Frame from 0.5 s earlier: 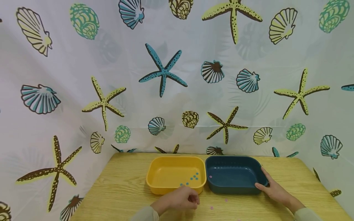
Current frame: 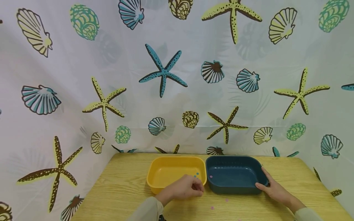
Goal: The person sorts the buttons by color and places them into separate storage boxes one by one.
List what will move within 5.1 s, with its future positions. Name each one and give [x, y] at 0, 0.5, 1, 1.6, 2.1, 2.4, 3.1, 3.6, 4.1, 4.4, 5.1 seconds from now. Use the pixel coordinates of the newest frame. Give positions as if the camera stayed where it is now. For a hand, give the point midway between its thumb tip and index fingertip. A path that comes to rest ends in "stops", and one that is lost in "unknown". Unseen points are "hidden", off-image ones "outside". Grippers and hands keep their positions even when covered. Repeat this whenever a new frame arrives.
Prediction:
small pink button: hidden [210, 182] [214, 176] [218, 176] [218, 174] [218, 173] [218, 171] [218, 171] [218, 180] stops
left hand: [192, 185] [198, 176] [202, 170] [206, 170] [206, 168] [207, 166] [206, 165] [206, 164] [205, 167] [205, 176] [201, 193]

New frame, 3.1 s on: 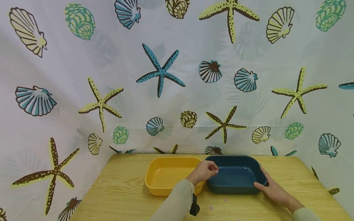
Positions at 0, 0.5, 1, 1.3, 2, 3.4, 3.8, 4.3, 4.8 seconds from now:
small pink button: [217, 171] [216, 171] [216, 180] stops
left hand: [205, 165] [204, 164] [203, 167] [203, 176] [199, 193] [199, 199] [198, 199] [198, 199] [201, 191]

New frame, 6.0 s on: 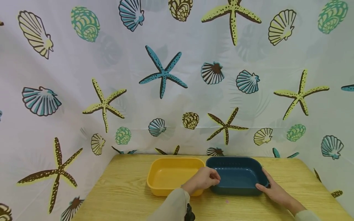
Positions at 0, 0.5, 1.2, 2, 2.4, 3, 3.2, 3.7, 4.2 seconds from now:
small pink button: [218, 182] [221, 177] [219, 173] [219, 170] [218, 169] [216, 179] stops
left hand: [207, 174] [209, 170] [207, 166] [207, 163] [206, 162] [206, 162] [208, 165] [214, 178] [215, 189]

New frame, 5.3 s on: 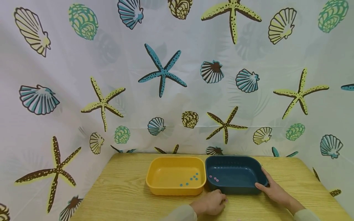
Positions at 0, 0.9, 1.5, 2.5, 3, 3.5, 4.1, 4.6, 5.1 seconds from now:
small pink button: hidden hidden hidden hidden [227, 194] [228, 184] [228, 178] stops
left hand: [212, 194] [214, 200] [213, 201] [210, 194] [213, 185] [215, 177] [215, 171] stops

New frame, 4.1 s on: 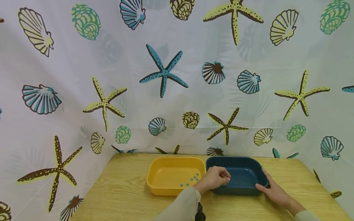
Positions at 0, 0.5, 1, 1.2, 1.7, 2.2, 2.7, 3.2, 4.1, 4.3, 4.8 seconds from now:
left hand: [216, 172] [216, 171] [217, 170] [217, 170] [217, 169] [217, 168] [215, 166] [219, 179] [223, 213] stops

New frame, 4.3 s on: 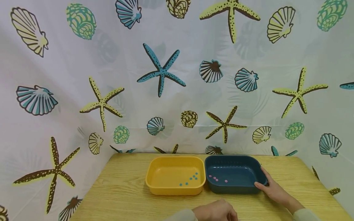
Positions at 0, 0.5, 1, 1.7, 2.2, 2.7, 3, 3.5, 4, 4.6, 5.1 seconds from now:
small pink button: hidden hidden hidden hidden hidden hidden [225, 197] [224, 185] [225, 179] [223, 174] [222, 171]
left hand: [221, 213] [222, 215] [219, 214] [212, 211] [209, 205] [210, 197] [212, 188] [212, 177] [212, 171] [210, 167] [210, 165]

